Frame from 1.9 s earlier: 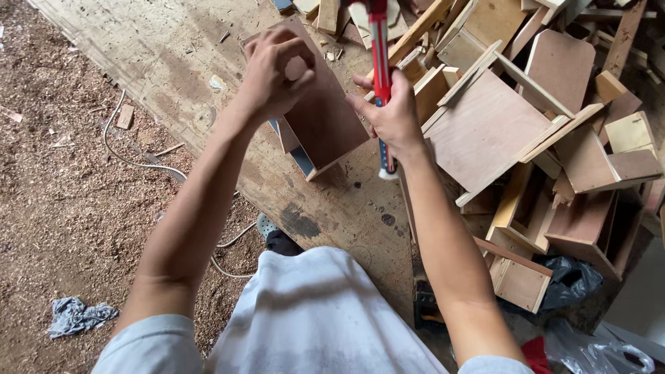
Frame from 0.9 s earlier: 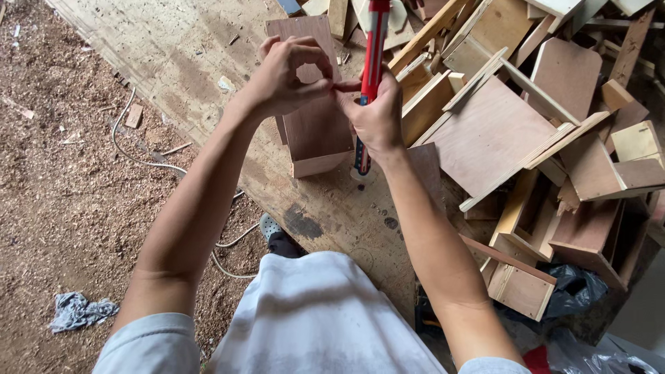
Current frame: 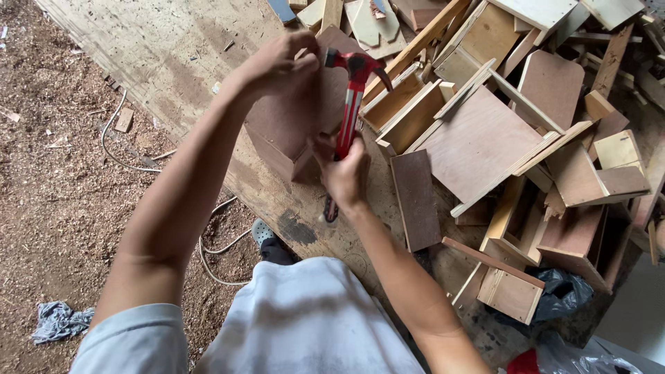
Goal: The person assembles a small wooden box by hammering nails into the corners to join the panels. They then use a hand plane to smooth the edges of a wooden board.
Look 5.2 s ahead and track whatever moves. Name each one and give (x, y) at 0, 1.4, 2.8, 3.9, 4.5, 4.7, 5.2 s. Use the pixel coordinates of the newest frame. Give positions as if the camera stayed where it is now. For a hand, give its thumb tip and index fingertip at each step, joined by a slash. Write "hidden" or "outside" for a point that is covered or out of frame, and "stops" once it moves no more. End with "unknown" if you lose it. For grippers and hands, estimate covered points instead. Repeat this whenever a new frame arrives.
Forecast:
red claw hammer: (349, 119) (369, 87) (364, 90) (363, 92) (362, 91) (361, 90) (376, 98)
left hand: (313, 57)/(312, 54) (308, 86)/(304, 83) (296, 111)/(296, 108) (301, 112)/(303, 111) stops
right hand: (317, 141)/(328, 140) (334, 88)/(357, 103) (350, 89)/(351, 110) (348, 91)/(353, 109) (349, 91)/(352, 105) (349, 92)/(352, 105) (364, 100)/(360, 108)

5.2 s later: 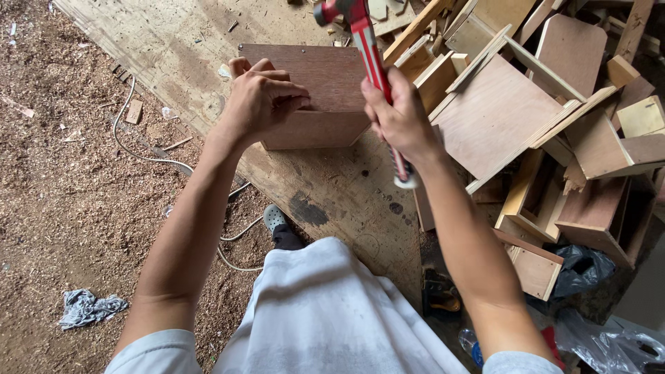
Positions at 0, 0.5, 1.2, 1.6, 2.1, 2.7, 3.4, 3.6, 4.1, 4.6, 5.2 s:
red claw hammer: (378, 79) (362, 124) (365, 124) (360, 127) (366, 126) (361, 129) (360, 132) (365, 126) (360, 131) stops
left hand: (303, 98)/(304, 95) (301, 99)/(304, 98) (301, 103)/(303, 100) (300, 104)/(303, 101) (302, 108)/(302, 101) (292, 108)/(296, 102) (296, 106)/(299, 101) (300, 108)/(304, 102) (303, 111)/(306, 105) stops
right hand: (365, 82)/(362, 90) (358, 134)/(370, 136) (361, 137)/(367, 139) (357, 141)/(367, 142) (361, 140)/(367, 145) (359, 145)/(368, 149) (362, 147)/(372, 153) (362, 142)/(374, 148) (356, 144)/(364, 148) (357, 145)/(367, 154) (359, 143)/(371, 147)

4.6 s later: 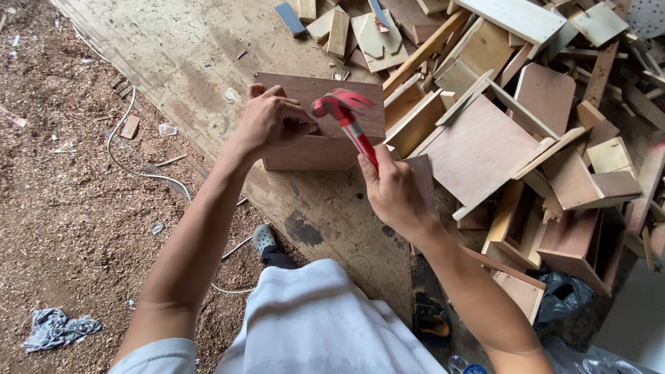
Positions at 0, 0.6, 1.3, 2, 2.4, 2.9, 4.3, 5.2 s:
left hand: (307, 125)/(309, 122) (308, 129)/(312, 121) (313, 126)/(310, 122) (310, 130)/(312, 123) (310, 127)/(313, 121) (308, 128)/(312, 121) (303, 141)/(283, 122) (305, 141)/(281, 121)

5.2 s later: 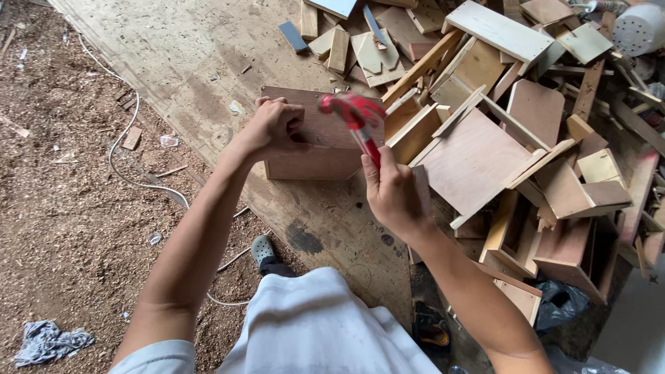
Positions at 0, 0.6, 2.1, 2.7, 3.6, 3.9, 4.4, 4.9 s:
red claw hammer: (370, 149) (367, 151) (352, 115) (388, 141) (372, 250) (369, 246) (393, 178) (364, 167)
left hand: (306, 151)/(284, 131) (303, 158)/(285, 134) (309, 167)/(289, 139) (309, 148)/(289, 136) (300, 146)/(292, 85) (288, 163)/(284, 94) (303, 163)/(268, 92) (303, 171)/(273, 100)
right hand: (364, 158)/(370, 168) (361, 159)/(369, 169) (346, 123)/(358, 137) (384, 144)/(379, 158) (366, 249)/(370, 255) (364, 245)/(362, 252) (388, 176)/(385, 177) (361, 171)/(368, 177)

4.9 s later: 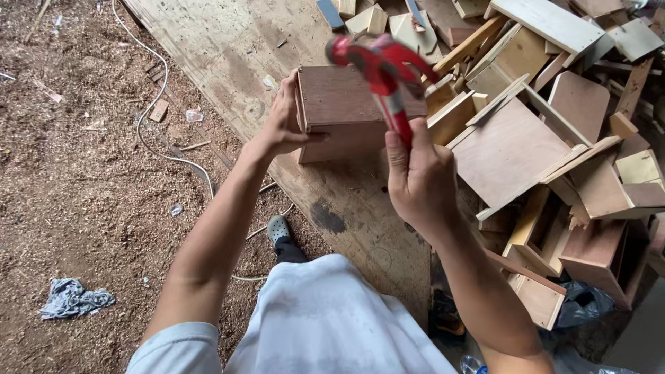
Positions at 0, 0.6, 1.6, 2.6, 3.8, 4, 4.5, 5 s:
red claw hammer: (399, 125) (397, 193) (407, 229) (409, 242) stops
wooden box with divider: (353, 110) (358, 110) (361, 131) (402, 178) (331, 127) (338, 135) (307, 176) (300, 146)
left hand: (325, 142)/(299, 67) (319, 149)/(295, 73) (313, 125)/(307, 140) (409, 243)/(402, 226) (324, 206)/(331, 194) (322, 204)/(325, 195) (290, 171)/(231, 165) (308, 168)/(298, 97)
right hand: (390, 138)/(396, 146) (394, 194)/(390, 207) (400, 223)/(406, 228) (427, 180)/(467, 179) (336, 196)/(388, 171) (346, 198)/(403, 170) (357, 180)/(341, 188) (340, 188)/(355, 171)

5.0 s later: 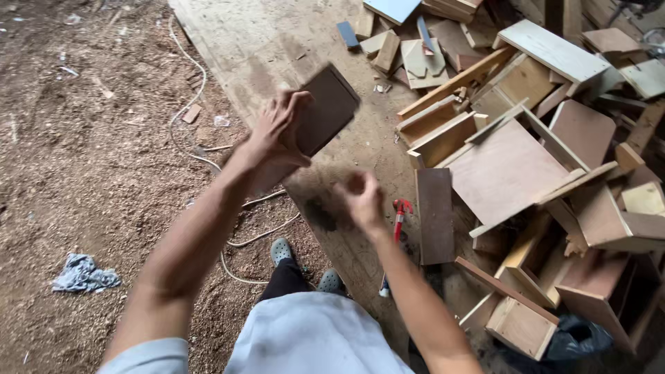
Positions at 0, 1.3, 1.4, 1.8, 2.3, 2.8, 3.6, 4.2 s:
wooden box with divider: (293, 130) (376, 176) stops
hand saw with black handle: (469, 357) (469, 357) (469, 357) (469, 357) (463, 316) (529, 321) (367, 298) (272, 178)
left hand: (305, 161)/(303, 94) (416, 272)/(425, 259) (423, 287)/(430, 275) (418, 323)/(418, 315) (408, 318)/(408, 313) (381, 288)/(384, 282) (295, 227)/(305, 228) (337, 132)/(327, 115)
right hand: (334, 184)/(351, 173) (403, 274)/(411, 267) (416, 294)/(421, 291) (409, 327)/(414, 327) (396, 337)/(405, 326) (490, 319)/(490, 322) (391, 270)/(392, 266) (331, 208)/(336, 202)

